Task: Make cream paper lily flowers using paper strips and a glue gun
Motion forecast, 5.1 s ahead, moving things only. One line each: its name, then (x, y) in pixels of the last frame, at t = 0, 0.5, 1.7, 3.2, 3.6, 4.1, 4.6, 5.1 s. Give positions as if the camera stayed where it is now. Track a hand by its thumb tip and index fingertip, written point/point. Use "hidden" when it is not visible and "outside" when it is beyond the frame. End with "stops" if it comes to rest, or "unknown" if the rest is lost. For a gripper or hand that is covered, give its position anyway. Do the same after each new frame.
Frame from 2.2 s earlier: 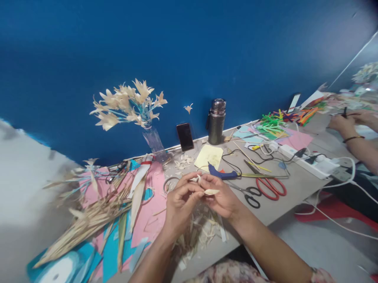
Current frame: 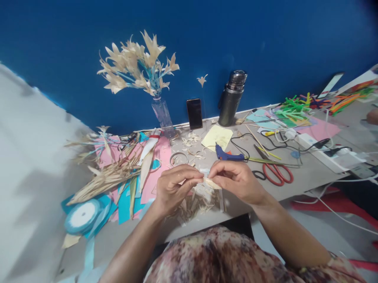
left hand: (204, 180)/(204, 182) (206, 184)/(207, 184) (208, 185)/(207, 190) (201, 178)/(200, 182) (199, 181)/(199, 184) (199, 181)/(200, 184) (198, 176)/(199, 182) (199, 182)/(199, 177)

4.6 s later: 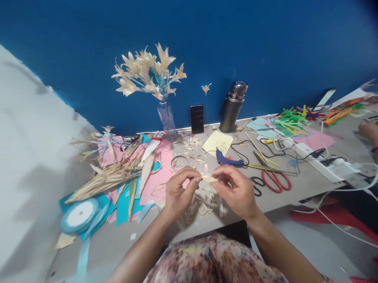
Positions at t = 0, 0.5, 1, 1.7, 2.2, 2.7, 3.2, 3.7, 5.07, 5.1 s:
partly made cream lily on a thin stem: (207, 178) (206, 183) (204, 180) (197, 179) (199, 181) (190, 176) (195, 178) (202, 180) (224, 164) (224, 164)
left hand: (201, 177)/(202, 183) (202, 183)/(201, 178) (200, 181)/(198, 180) (190, 177)/(195, 177) (196, 179)/(194, 180) (191, 182)/(189, 183) (197, 183)/(194, 186) (201, 177)/(202, 182) (185, 166)/(182, 180) (184, 165)/(182, 181)
right hand: (211, 182)/(213, 178) (214, 181)/(212, 185) (212, 182)/(207, 186) (210, 181)/(206, 184) (207, 182)/(205, 187) (205, 182)/(202, 185) (206, 182)/(203, 183) (204, 175)/(207, 180) (226, 157)/(223, 164) (226, 157)/(223, 163)

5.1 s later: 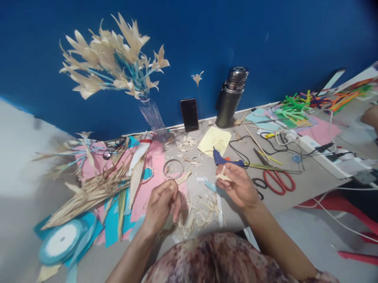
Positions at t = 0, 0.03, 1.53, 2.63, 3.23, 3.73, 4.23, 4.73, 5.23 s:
partly made cream lily on a thin stem: (223, 176) (223, 176) (178, 179) (196, 195) (195, 196) (156, 175) (159, 174) (160, 176) (160, 178)
small cream petal: hidden hidden hidden hidden hidden hidden (188, 143) (189, 142) (183, 151)
left hand: (176, 182)/(174, 200) (175, 182)/(173, 201) (176, 188)/(175, 190) (192, 194)/(192, 193) (191, 192)/(189, 196) (156, 180)/(156, 181) (154, 178)/(156, 184) (157, 180)/(159, 184) (159, 183)/(162, 182)
right hand: (224, 169)/(221, 175) (225, 169)/(221, 174) (208, 182)/(209, 186) (195, 190)/(198, 189) (199, 185)/(199, 186) (208, 149)/(210, 155) (192, 144)/(193, 145) (191, 144)/(192, 145) (182, 147)/(189, 150)

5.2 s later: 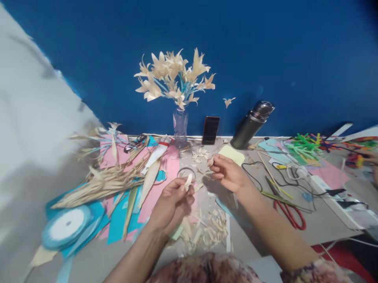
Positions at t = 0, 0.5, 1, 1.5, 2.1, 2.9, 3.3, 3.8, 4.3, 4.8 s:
partly made cream lily on a thin stem: (188, 182) (202, 195) (212, 208) (211, 212) (208, 211) (210, 198) (217, 195) (219, 193) (220, 159) (218, 158)
small cream petal: (210, 162) (207, 194) (217, 204) (216, 213) (212, 214) hidden hidden hidden hidden hidden
blue glue gun: (235, 183) (235, 183) (235, 183) (235, 183) (235, 183) (235, 183) (235, 183) (235, 183) (232, 180) (259, 173)
left hand: (189, 187)/(187, 187) (204, 201)/(199, 201) (211, 212)/(206, 210) (208, 214)/(205, 212) (205, 213)/(203, 213) (211, 194)/(206, 195) (220, 185)/(213, 189) (222, 186)/(216, 188) (223, 149)/(220, 150) (219, 153)/(215, 152)
right hand: (212, 158)/(214, 162) (211, 194)/(211, 196) (223, 205)/(221, 209) (219, 214)/(218, 215) (214, 211)/(214, 212) (214, 208)/(213, 213) (218, 201)/(219, 206) (220, 200)/(220, 204) (239, 187)/(239, 182) (261, 181)/(256, 174)

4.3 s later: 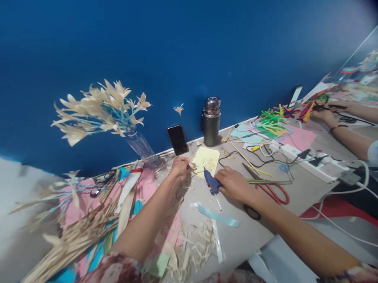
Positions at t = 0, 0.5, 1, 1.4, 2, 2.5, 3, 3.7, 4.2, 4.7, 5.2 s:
partly made cream lily on a thin stem: (193, 167) (191, 166) (195, 167) (197, 166) (197, 166) (197, 167) (197, 166) (199, 169) (198, 179) (200, 199) (199, 204)
blue glue gun: (211, 182) (228, 167) (222, 175) (219, 177) (219, 177) (220, 177) (219, 174) (209, 183) (217, 204) stops
left hand: (193, 156)/(190, 158) (191, 160)/(186, 161) (196, 155)/(191, 157) (199, 155)/(194, 158) (199, 155)/(195, 159) (198, 157)/(195, 158) (198, 158)/(195, 159) (196, 161)/(197, 164) (194, 170)/(194, 174) (195, 199)/(195, 200) (192, 205)/(193, 209)
right hand: (219, 186)/(218, 182) (232, 175)/(227, 168) (223, 188)/(222, 190) (221, 186)/(221, 191) (222, 186)/(223, 190) (222, 186)/(223, 192) (221, 186)/(222, 190) (212, 173)/(212, 179) (199, 182)/(204, 185) (201, 185)/(206, 185) (199, 192)/(203, 195)

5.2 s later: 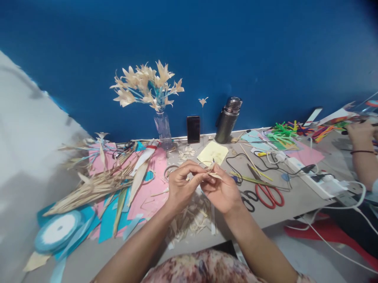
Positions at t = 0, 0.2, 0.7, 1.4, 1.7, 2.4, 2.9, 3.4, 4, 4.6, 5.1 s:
partly made cream lily on a thin stem: (212, 174) (212, 174) (209, 173) (206, 172) (206, 171) (204, 174) (203, 172) (205, 174) (203, 176) (200, 178) (207, 179)
left hand: (207, 172)/(207, 176) (206, 171)/(205, 175) (204, 171)/(203, 174) (204, 173)/(199, 175) (202, 174)/(199, 176) (202, 178)/(195, 181) (199, 176)/(191, 173) (202, 178)/(193, 173) (200, 181)/(192, 178) (198, 182)/(188, 180) (203, 180)/(197, 177)
right hand: (214, 165)/(214, 170) (212, 167)/(214, 172) (210, 168)/(212, 172) (208, 172)/(212, 177) (208, 173)/(213, 179) (206, 177)/(207, 178) (210, 173)/(208, 172) (209, 175)/(207, 174) (208, 184)/(207, 178) (206, 183)/(205, 181) (211, 177)/(211, 179)

